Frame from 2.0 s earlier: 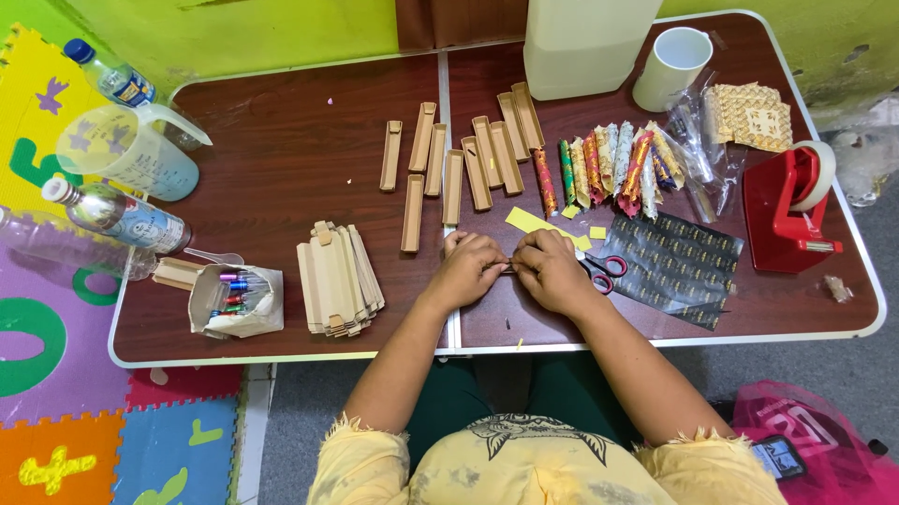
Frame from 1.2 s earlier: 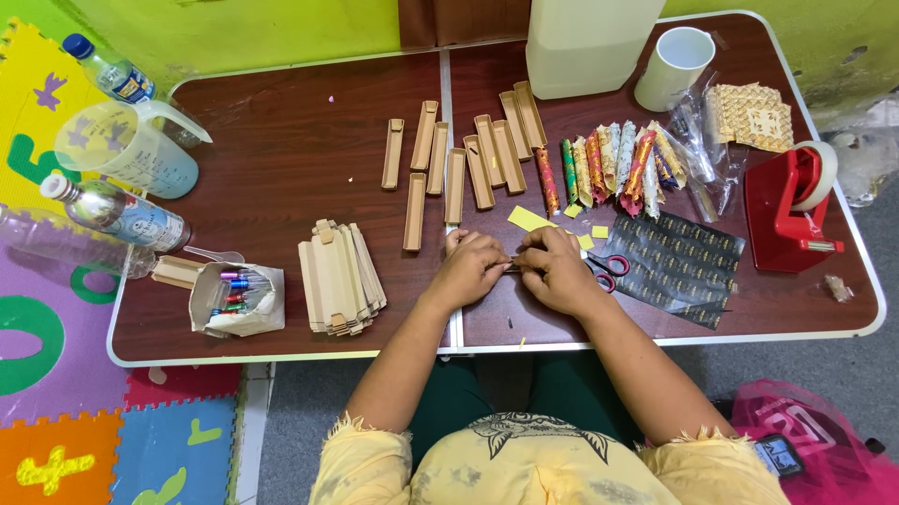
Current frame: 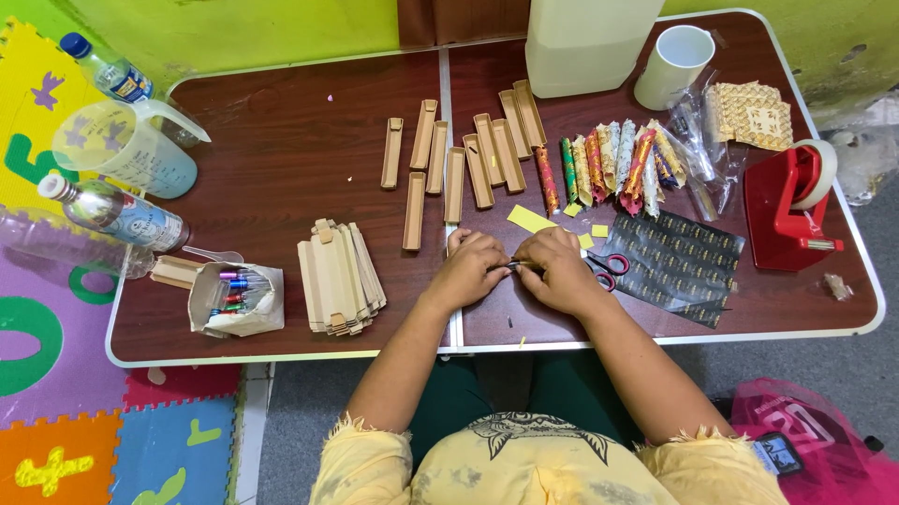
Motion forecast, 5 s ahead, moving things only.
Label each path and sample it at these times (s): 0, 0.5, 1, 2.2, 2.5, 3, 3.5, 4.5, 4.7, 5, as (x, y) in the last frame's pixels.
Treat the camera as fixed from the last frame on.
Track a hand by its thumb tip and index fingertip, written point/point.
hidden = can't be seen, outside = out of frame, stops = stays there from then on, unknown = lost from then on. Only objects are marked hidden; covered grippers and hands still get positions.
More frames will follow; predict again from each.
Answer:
right hand: (520, 270)/(521, 261) (516, 269)/(518, 261) (517, 269)/(519, 266) (518, 268)/(519, 263) (521, 267)/(522, 263) (521, 268)/(521, 264) (524, 265)/(522, 260) (538, 252)/(530, 251) stops

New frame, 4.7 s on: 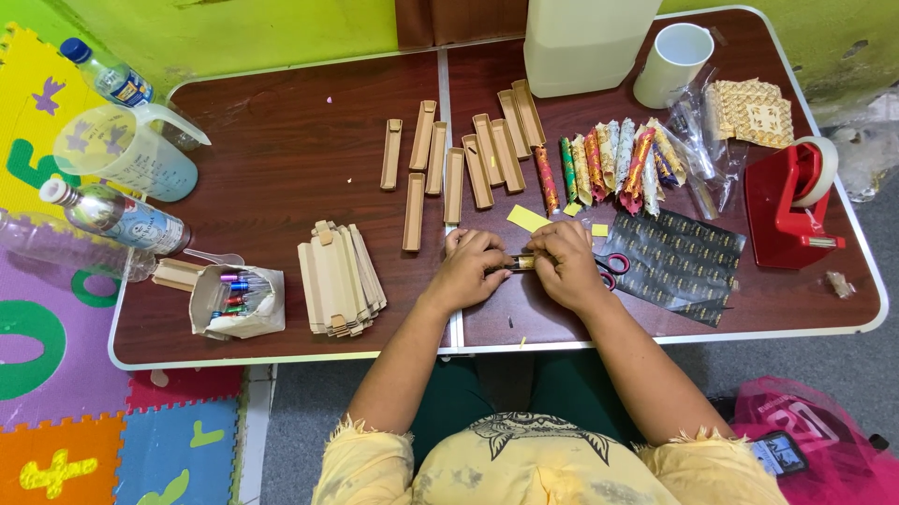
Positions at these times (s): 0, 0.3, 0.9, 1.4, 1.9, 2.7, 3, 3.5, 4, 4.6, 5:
right hand: (539, 253)/(530, 251) (537, 254)/(530, 251) (538, 256)/(529, 252) (538, 256)/(531, 251) (546, 243)/(538, 245) (619, 263)/(616, 249) (604, 268)/(605, 260) (602, 270)/(605, 263) (529, 269)/(527, 258) (519, 265)/(519, 260) (517, 269)/(518, 256)

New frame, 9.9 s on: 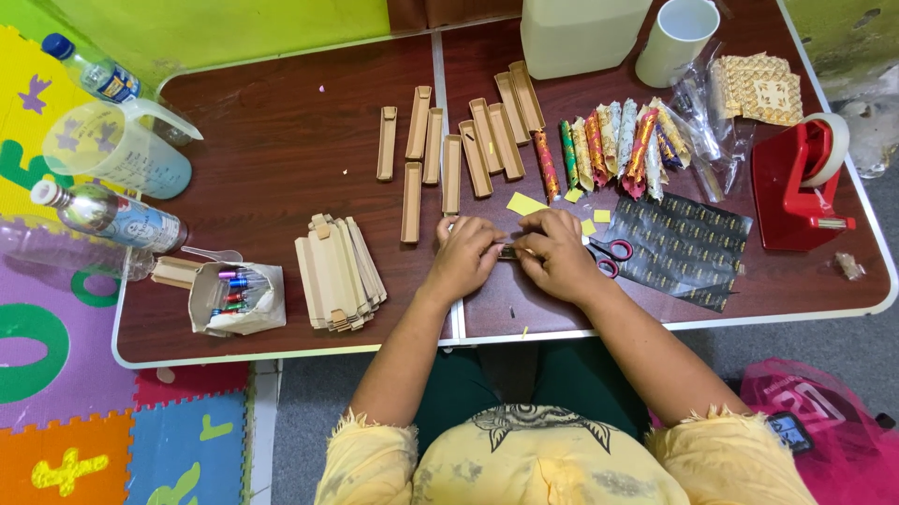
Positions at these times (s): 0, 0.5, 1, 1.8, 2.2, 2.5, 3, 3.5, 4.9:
left hand: (499, 250)/(502, 242) (489, 246)/(496, 243) (491, 258)/(503, 251) (492, 261)/(504, 254) (491, 262)/(505, 254) (491, 260)/(504, 252) (484, 247)/(497, 237) (481, 242)/(492, 235) (469, 234)/(480, 230)
right hand: (519, 254)/(519, 249) (534, 233)/(530, 231) (540, 234)/(531, 235) (540, 235)/(531, 236) (540, 235)/(531, 236) (540, 235)/(531, 236) (553, 226)/(541, 229) (649, 189)/(656, 164) (658, 180)/(646, 179)

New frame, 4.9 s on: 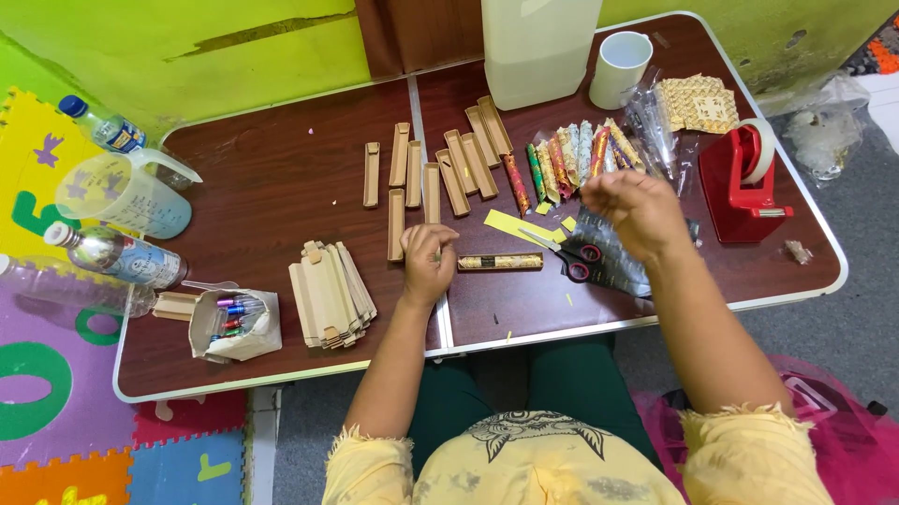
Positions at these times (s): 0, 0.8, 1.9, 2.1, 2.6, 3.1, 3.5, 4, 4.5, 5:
clear plastic sleeve: (597, 201) (522, 271) (501, 299) (504, 299) (503, 303) (501, 298) (501, 283) (504, 279) (506, 276) (495, 264)
left hand: (449, 244)/(458, 240) (477, 267)/(482, 245) (491, 282)/(479, 281) (503, 289)/(491, 285) (500, 281)/(493, 284) (499, 278)/(492, 282) (478, 273)/(479, 255) (481, 273)/(473, 259) (502, 269)/(491, 262) (497, 268)/(491, 257)
right hand: (607, 180)/(597, 180) (546, 271)/(537, 264) (522, 305)/(515, 293) (515, 307)/(508, 300) (513, 302)/(509, 307) (510, 299)/(504, 296) (513, 305)/(511, 281) (521, 294)/(526, 271) stops

